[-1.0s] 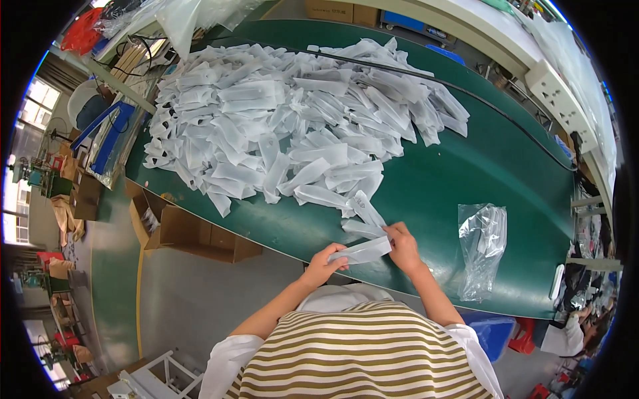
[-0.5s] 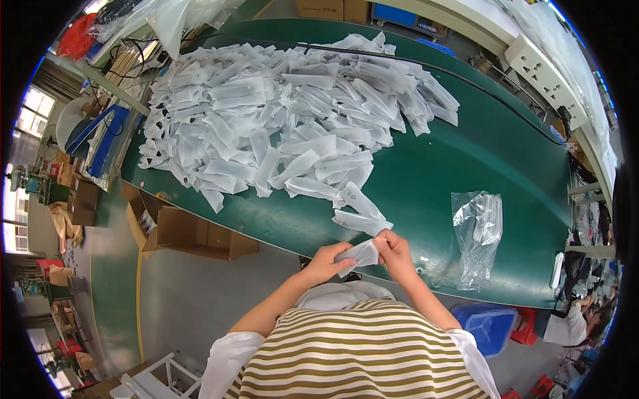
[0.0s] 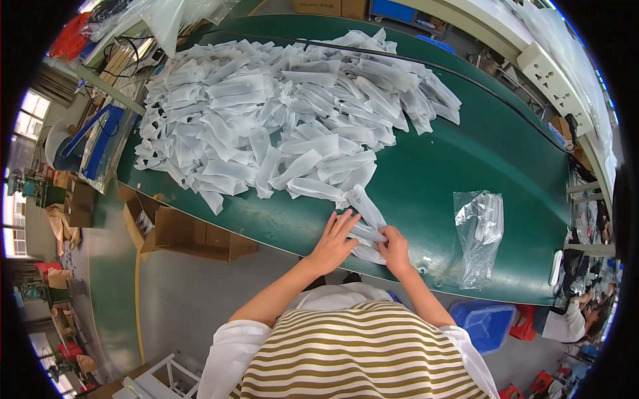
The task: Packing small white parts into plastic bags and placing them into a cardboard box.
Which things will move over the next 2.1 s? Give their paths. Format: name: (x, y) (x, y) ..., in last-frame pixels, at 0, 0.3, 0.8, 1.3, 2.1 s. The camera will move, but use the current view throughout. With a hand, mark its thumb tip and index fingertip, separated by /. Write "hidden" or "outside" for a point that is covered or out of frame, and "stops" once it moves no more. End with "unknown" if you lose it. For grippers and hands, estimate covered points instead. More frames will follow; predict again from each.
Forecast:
white part in frosted sleeve: (365, 233) (368, 241) (370, 245) stops
white part in frosted sleeve: (366, 207) (369, 212) (363, 228) (374, 238) (367, 235)
white part in frosted sleeve: (356, 180) (356, 180) (356, 180) (352, 187) (370, 207)
left hand: (352, 248)/(355, 242) (351, 250)/(355, 245) (348, 254)/(361, 241) (348, 257)/(363, 238) (349, 261)/(360, 238)
right hand: (380, 241)/(381, 232) (384, 233)/(389, 223) (381, 239)/(382, 228) (376, 194)/(367, 180) (379, 239)/(380, 228)

